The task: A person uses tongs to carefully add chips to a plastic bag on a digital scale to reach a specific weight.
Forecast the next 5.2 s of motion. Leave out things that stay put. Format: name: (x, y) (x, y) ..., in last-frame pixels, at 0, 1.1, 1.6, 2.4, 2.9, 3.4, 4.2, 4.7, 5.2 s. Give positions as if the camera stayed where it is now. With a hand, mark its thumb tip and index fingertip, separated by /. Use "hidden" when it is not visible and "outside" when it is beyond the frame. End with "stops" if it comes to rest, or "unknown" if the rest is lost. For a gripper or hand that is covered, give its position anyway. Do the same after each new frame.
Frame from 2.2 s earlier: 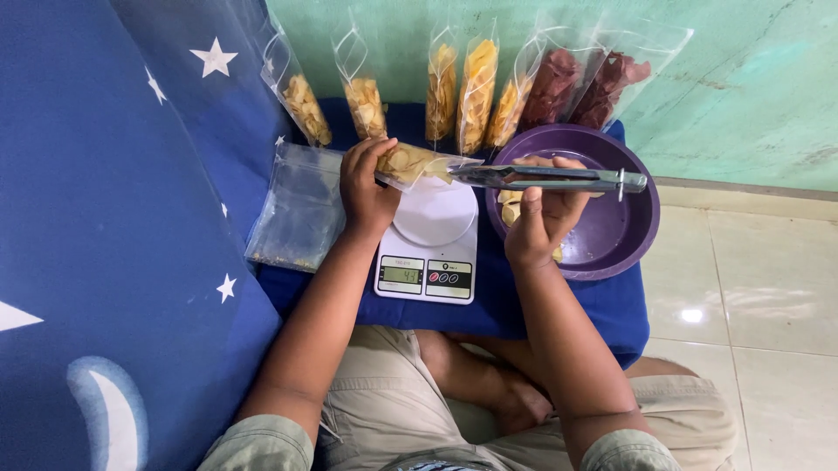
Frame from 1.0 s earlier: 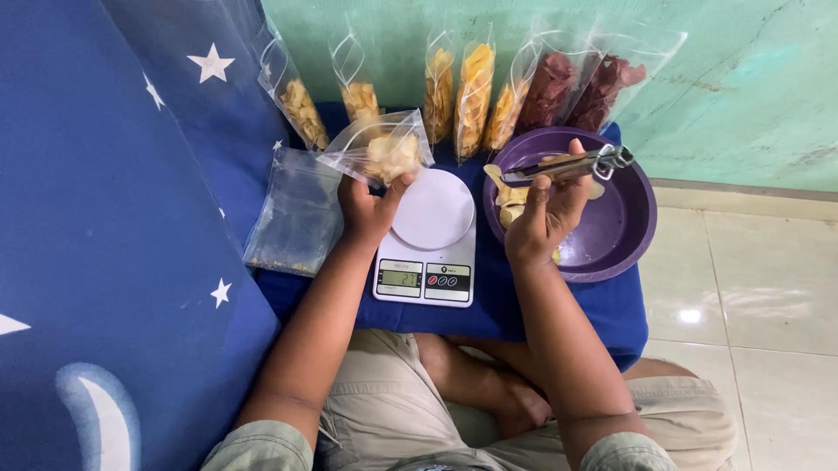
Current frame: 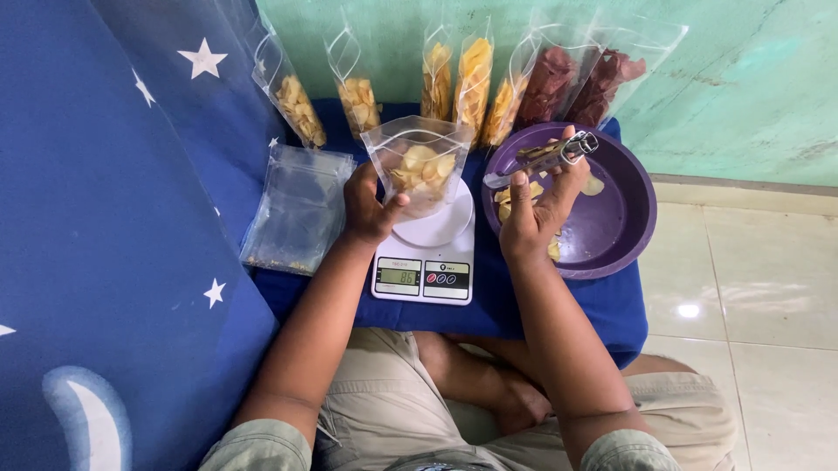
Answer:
metal tongs: (545, 158) (537, 163) (533, 164) (527, 165) stops
left hand: (410, 207)/(403, 161) (391, 194)/(402, 164) stops
right hand: (515, 170)/(571, 131) (510, 178)/(556, 131) (505, 178)/(549, 134) (500, 180)/(542, 135) stops

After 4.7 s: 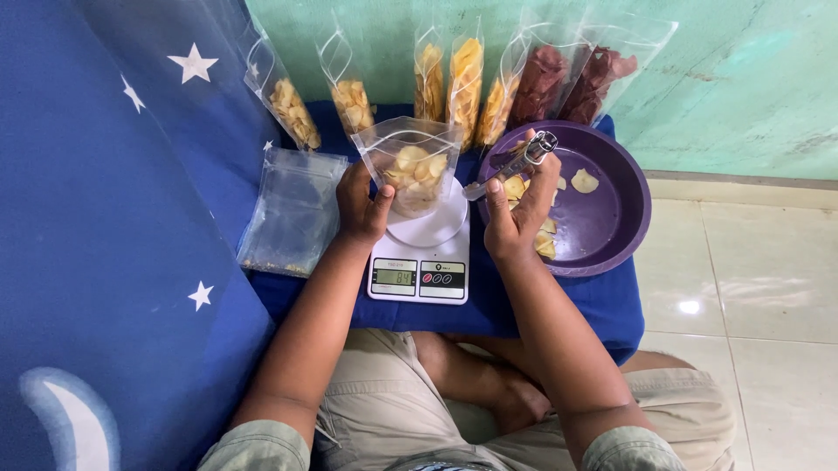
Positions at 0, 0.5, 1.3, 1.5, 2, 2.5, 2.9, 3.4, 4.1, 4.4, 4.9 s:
clear zip bag of pale chips: (411, 165) (411, 165) (410, 166) (410, 165) (409, 166) (410, 165) (410, 165) (409, 158) (396, 151) stops
metal tongs: (515, 162) (514, 162) (515, 163) (515, 163) (514, 163) (515, 163) (514, 164) (513, 164) (523, 156) (532, 151) (533, 152)
left hand: (389, 194)/(394, 166) (389, 195)/(395, 166) (390, 196)/(396, 167) (390, 197)/(395, 168) (390, 196)/(395, 167) (391, 196)/(396, 168) (419, 207)/(397, 167) (433, 210)/(402, 177) (415, 174)/(378, 156) stops
right hand: (489, 180)/(530, 132) (489, 179)/(530, 132) (489, 179)/(530, 132) (488, 181)/(529, 133) (488, 181)/(529, 134) (489, 181)/(530, 133) (488, 182)/(530, 134) (486, 181)/(526, 136) (507, 174)/(536, 130) (540, 161)/(548, 122) (566, 161)/(556, 120)

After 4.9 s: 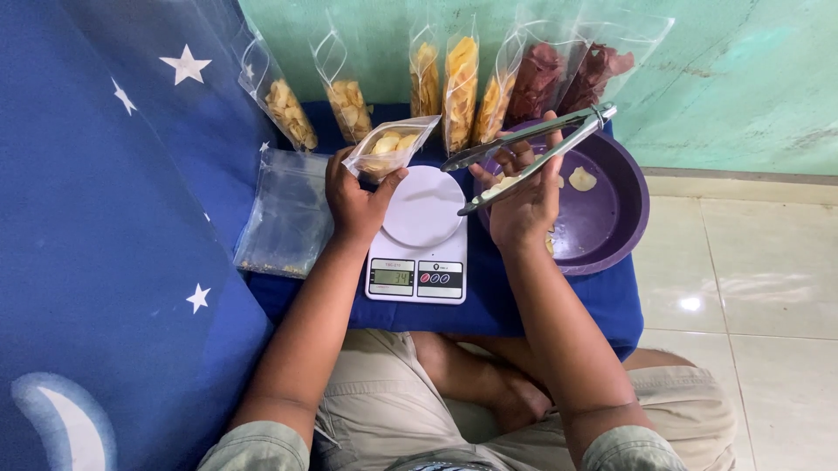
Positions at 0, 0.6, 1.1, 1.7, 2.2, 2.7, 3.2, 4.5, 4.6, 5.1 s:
metal tongs: (530, 149) (532, 147) (525, 154) (524, 153) (517, 147) (511, 150) (512, 161) (504, 141) (507, 139) (513, 140)
right hand: (564, 158)/(553, 117) (573, 161)/(542, 113) (557, 156)/(517, 117) (565, 153)/(521, 116) (553, 150)/(519, 116) (546, 145)/(508, 121) (547, 149)/(483, 154) (522, 158)/(478, 162) (526, 151)/(477, 154) (522, 160)/(483, 136)

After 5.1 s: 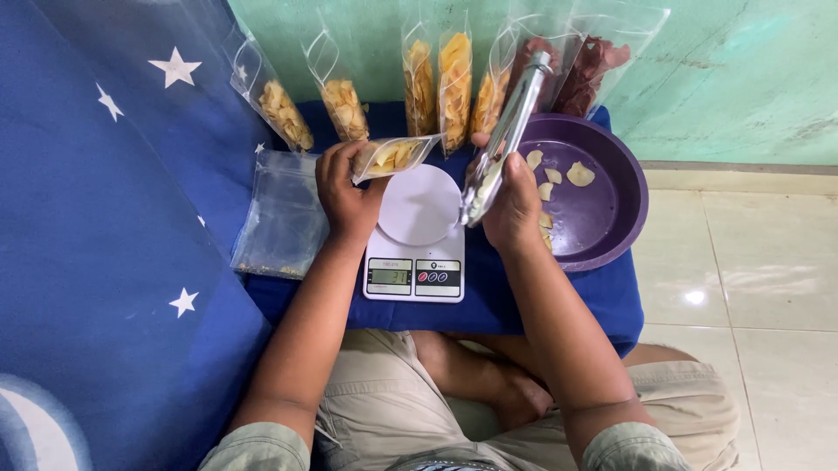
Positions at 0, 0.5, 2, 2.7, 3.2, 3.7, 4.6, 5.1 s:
metal tongs: (505, 137) (524, 148) (544, 171) (504, 192) (494, 197) (501, 199) (493, 197) (500, 201)
left hand: (400, 164)/(367, 147) (389, 164)/(368, 143) (380, 170)/(370, 144) stops
right hand: (515, 158)/(476, 134) (530, 164)/(503, 120) (501, 189)/(518, 145) (449, 199)/(470, 162) (439, 200)/(461, 159) (447, 194)/(465, 165) (441, 193)/(458, 163) (447, 194)/(465, 167)

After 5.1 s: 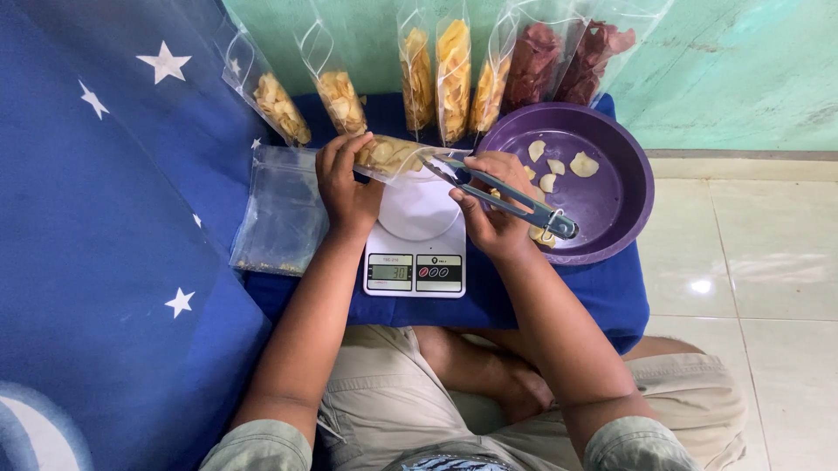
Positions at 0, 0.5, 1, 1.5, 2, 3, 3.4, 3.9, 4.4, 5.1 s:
metal tongs: (501, 194) (523, 178) (527, 173) (532, 168) (534, 164) (483, 194) (486, 194) (497, 193) (487, 190) (476, 200)
right hand: (447, 186)/(465, 158) (468, 180)/(482, 154) (476, 174)/(490, 147) (483, 171)/(495, 143) (487, 175)/(498, 148) (427, 196)/(447, 155) (432, 192)/(450, 155) (442, 186)/(456, 160) (432, 191)/(452, 154) (424, 196)/(441, 155)

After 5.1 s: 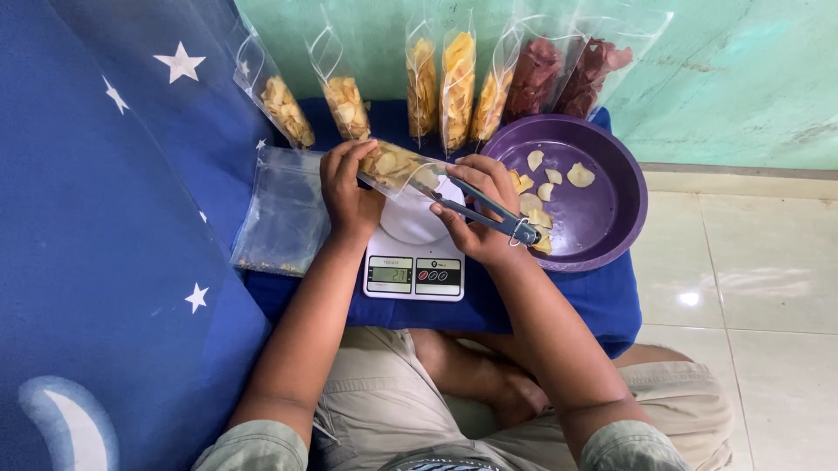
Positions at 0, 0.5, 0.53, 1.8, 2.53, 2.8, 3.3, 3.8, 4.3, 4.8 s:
metal tongs: (479, 208) (472, 209) (471, 211) (473, 214) (500, 207) (504, 206) (491, 203) (469, 209) (488, 215) (486, 212)
right hand: (429, 202)/(447, 163) (426, 207)/(443, 168) (426, 207)/(443, 168) (426, 208)/(445, 170) (450, 214)/(500, 151) (457, 215)/(536, 147) (448, 209)/(514, 149) (431, 212)/(466, 151) (446, 214)/(502, 160) (446, 210)/(498, 157)

